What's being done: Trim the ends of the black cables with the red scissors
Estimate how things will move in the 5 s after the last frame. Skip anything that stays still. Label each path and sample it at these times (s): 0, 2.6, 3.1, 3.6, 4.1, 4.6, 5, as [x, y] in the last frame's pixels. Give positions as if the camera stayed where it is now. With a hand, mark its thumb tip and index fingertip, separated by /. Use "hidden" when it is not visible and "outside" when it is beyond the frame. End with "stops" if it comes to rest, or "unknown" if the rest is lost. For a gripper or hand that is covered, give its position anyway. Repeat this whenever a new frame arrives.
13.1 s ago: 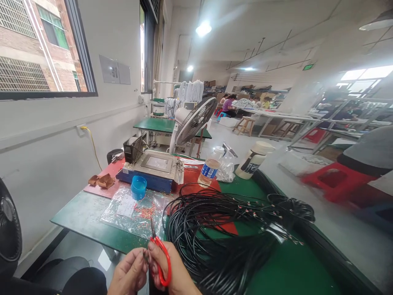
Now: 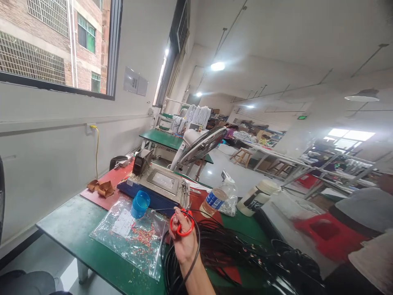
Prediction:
red-handled scissors: [179, 221] [171, 201] [168, 211] [159, 289] outside [148, 290] [152, 271]
black cable: [198, 244] [167, 227] [156, 241] [149, 282] outside [130, 280] [127, 280]
right hand: [179, 210]/[177, 215] [163, 194]/[161, 195] [160, 207]/[159, 203] [153, 288]/[149, 280] outside/[157, 284] [148, 291]/[152, 283] [153, 265]/[156, 272]

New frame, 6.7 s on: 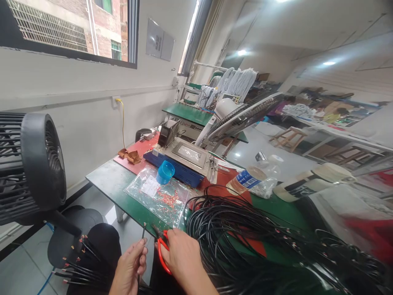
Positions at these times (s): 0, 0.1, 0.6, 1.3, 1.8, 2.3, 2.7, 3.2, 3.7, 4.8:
red-handled scissors: [162, 245] [161, 250] [163, 257] [166, 261] [163, 260] [164, 260] [167, 265] stops
black cable: [142, 238] [142, 237] [146, 239] [149, 241] [149, 241] [150, 241] stops
left hand: [144, 239]/[147, 241] [145, 239]/[147, 240] [149, 244]/[150, 244] [150, 243]/[149, 241] [150, 243]/[150, 241] [151, 235]/[154, 241] [154, 239]/[155, 240] [155, 239]/[156, 239] [154, 239]/[154, 238] [154, 239]/[153, 249]
right hand: [161, 243]/[166, 242] [162, 246]/[164, 246] [164, 251]/[165, 258] [156, 249]/[156, 274] [153, 249]/[154, 275] [154, 250]/[152, 273] [158, 253]/[154, 276] [158, 252]/[154, 276] [158, 253]/[155, 277] [157, 254]/[152, 276]

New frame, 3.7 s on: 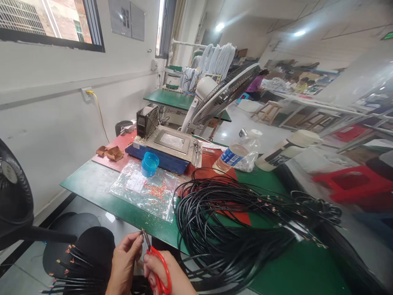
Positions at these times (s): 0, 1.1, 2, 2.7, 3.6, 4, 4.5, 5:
left hand: [143, 237]/[143, 235] [142, 237]/[143, 247] [144, 235]/[144, 240] [143, 234]/[143, 240] [143, 235]/[144, 244] [144, 236]/[145, 240] stops
right hand: [145, 252]/[145, 276] [145, 253]/[143, 274] [147, 255]/[146, 277] [145, 252]/[144, 274] [152, 246]/[146, 268] [149, 250]/[144, 273] [151, 246]/[145, 267] [150, 248]/[145, 273]

